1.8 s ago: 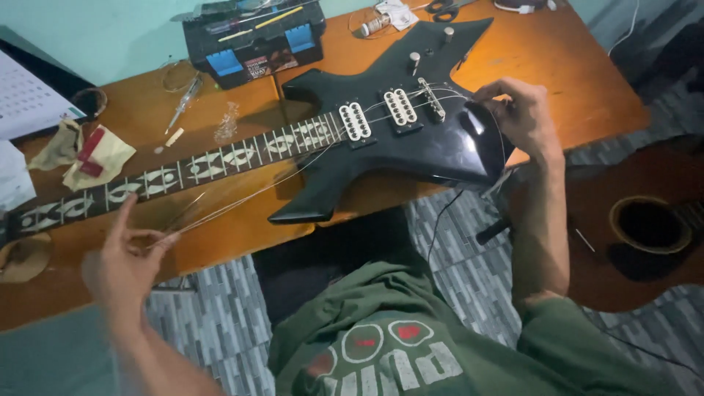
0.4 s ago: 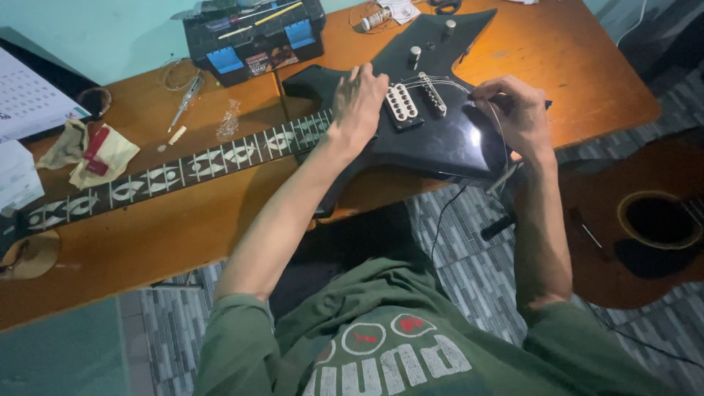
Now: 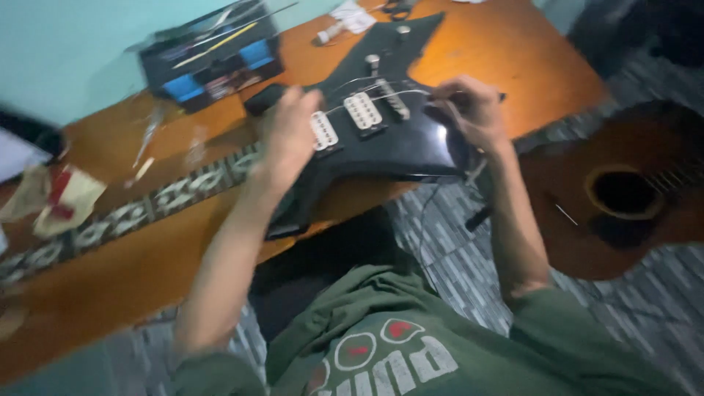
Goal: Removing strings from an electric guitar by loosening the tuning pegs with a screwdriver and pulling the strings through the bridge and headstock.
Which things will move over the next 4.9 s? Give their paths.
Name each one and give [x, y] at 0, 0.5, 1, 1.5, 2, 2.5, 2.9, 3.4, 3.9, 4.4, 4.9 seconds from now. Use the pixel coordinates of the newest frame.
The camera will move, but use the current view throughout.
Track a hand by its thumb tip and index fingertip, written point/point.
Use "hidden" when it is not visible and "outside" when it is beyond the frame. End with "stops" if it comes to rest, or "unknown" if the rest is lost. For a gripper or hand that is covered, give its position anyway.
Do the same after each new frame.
black electric guitar: [336, 130] [336, 130] [336, 130] [336, 130] [336, 130] [336, 130] [336, 130] [338, 136] [344, 130] [348, 126] [350, 125]
bunch of loose guitar strings: [352, 86] [349, 104] [319, 90] [319, 89] [308, 98] [299, 106] [294, 107] [316, 107] [310, 110] [312, 106] [316, 107]
left hand: [314, 114]/[317, 113] [271, 199]/[241, 158] [253, 189]/[242, 145] [267, 172]/[238, 130] [263, 166]/[240, 135] [241, 170]/[255, 156] [253, 164]/[236, 149] [219, 193]/[223, 154] [221, 191]/[211, 145] [212, 181]/[214, 140] [213, 179]/[215, 139]
right hand: [432, 100]/[435, 97] [437, 96]/[440, 96] [450, 78]/[445, 75] [422, 89]/[429, 82] [396, 112]/[392, 108] [315, 139]/[308, 138] [441, 76]/[442, 76] [434, 81]/[430, 84] [441, 86]/[450, 89] [449, 66]/[451, 72] [434, 75]/[437, 77]

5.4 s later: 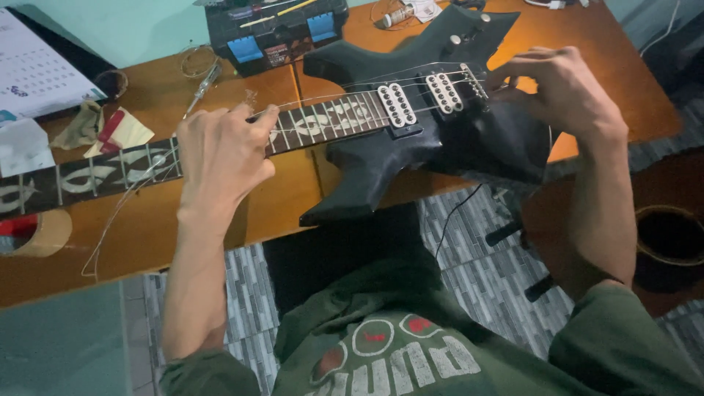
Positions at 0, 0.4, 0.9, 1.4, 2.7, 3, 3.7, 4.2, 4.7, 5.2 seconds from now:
black electric guitar: [409, 111] [406, 113] [403, 113] [402, 116] [395, 116] [393, 116] [387, 122] [387, 120] [388, 119] [400, 114]
bunch of loose guitar strings: [376, 88] [380, 87] [377, 88] [378, 90] [359, 99] [361, 97] [366, 95] [368, 93] [366, 88] [373, 76]
left hand: [267, 146]/[270, 105] [260, 148]/[268, 108] [260, 153]/[265, 111] [259, 156]/[265, 114] [268, 151]/[279, 129] [278, 159]/[281, 127] [251, 151]/[270, 121] [256, 150]/[271, 120] [254, 152]/[271, 119] [269, 148]/[264, 108]
right hand: [488, 99]/[490, 84] [535, 47]/[526, 62] [508, 90]/[503, 87] [503, 87]/[497, 89] [502, 114]/[493, 106] unknown

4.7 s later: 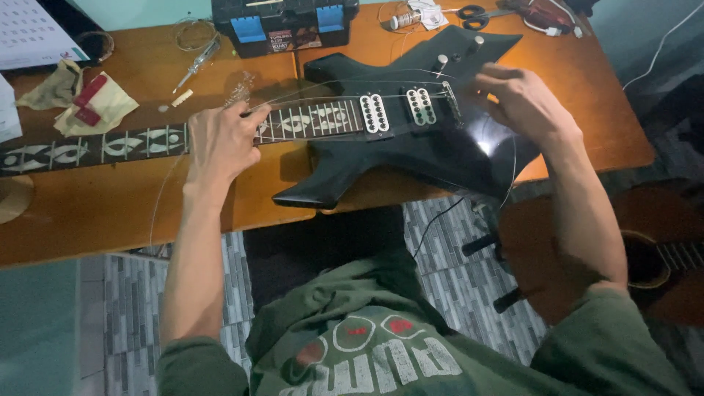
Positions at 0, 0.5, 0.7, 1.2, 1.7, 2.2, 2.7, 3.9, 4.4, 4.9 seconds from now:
black electric guitar: [387, 120] [401, 115] [401, 115] [399, 116] [400, 117] stops
bunch of loose guitar strings: [368, 86] [378, 75] [377, 74] [376, 75] [377, 76] [381, 75] [379, 72] [378, 75] stops
left hand: [247, 138]/[268, 106] [264, 134]/[265, 93] [265, 139]/[265, 91] [263, 137]/[265, 95] [265, 140]/[268, 96] [259, 134]/[266, 96] [263, 138]/[267, 96] [262, 140]/[270, 101] [269, 145]/[269, 103] [267, 146]/[270, 105]
right hand: [468, 100]/[468, 93] [496, 95]/[496, 97] [489, 101]/[494, 97] [485, 99]/[491, 97] [486, 86]/[496, 87] [480, 96]/[485, 91] [477, 90]/[468, 86] [489, 97]/[488, 97] [487, 86]/[491, 86] [489, 93]/[486, 90]

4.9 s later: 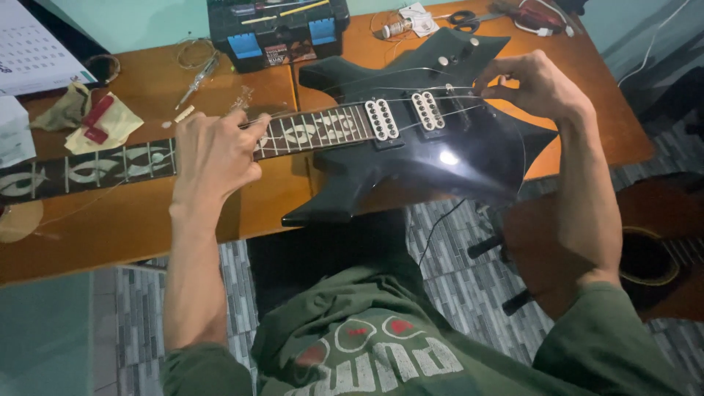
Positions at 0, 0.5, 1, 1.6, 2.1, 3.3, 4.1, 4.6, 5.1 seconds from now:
left hand: [264, 154]/[266, 115] [264, 155]/[264, 115] [259, 152]/[265, 115] [261, 154]/[265, 114] [263, 156]/[265, 115] [252, 154]/[263, 120] stops
right hand: [480, 94]/[477, 91] [484, 98]/[482, 93] [471, 74]/[465, 74] [486, 83]/[486, 81] [471, 87]/[463, 85] [481, 93]/[473, 89] [469, 72]/[464, 76] [487, 82]/[476, 82] [459, 74]/[451, 72]

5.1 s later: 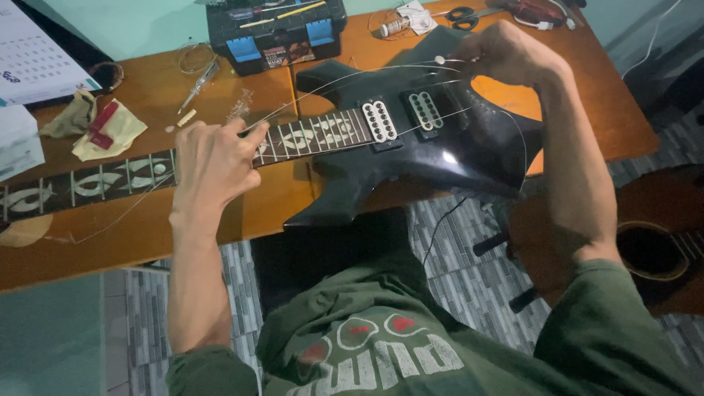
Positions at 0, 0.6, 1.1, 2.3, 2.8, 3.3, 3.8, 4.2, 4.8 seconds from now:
right hand: [458, 70]/[449, 69] [472, 73]/[468, 74] [476, 79]/[466, 75] [476, 80]/[471, 72] [466, 82]/[476, 83] [466, 83]/[478, 87] [476, 82]/[478, 83] [473, 79]/[479, 77] [470, 90]/[480, 86]

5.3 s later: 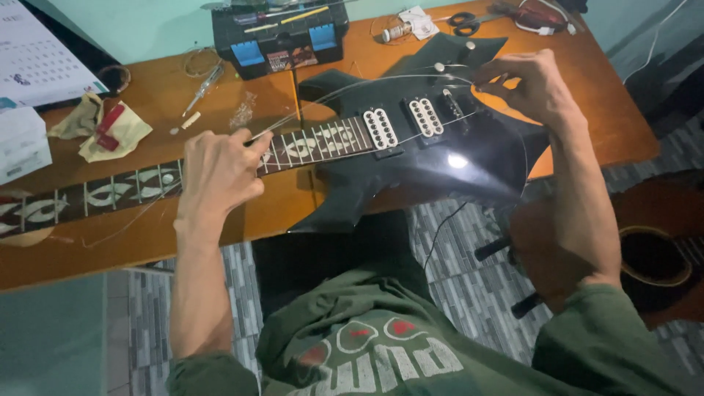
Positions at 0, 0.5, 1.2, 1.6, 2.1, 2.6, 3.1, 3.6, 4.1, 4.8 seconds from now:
right hand: [475, 84]/[478, 83] [478, 78]/[481, 88] [475, 86]/[482, 87] [479, 86]/[482, 96] [471, 91]/[476, 97] [471, 91]/[474, 87] [466, 81]/[476, 84] [467, 90]/[473, 86] [467, 88]/[465, 84] [477, 98]/[480, 72]

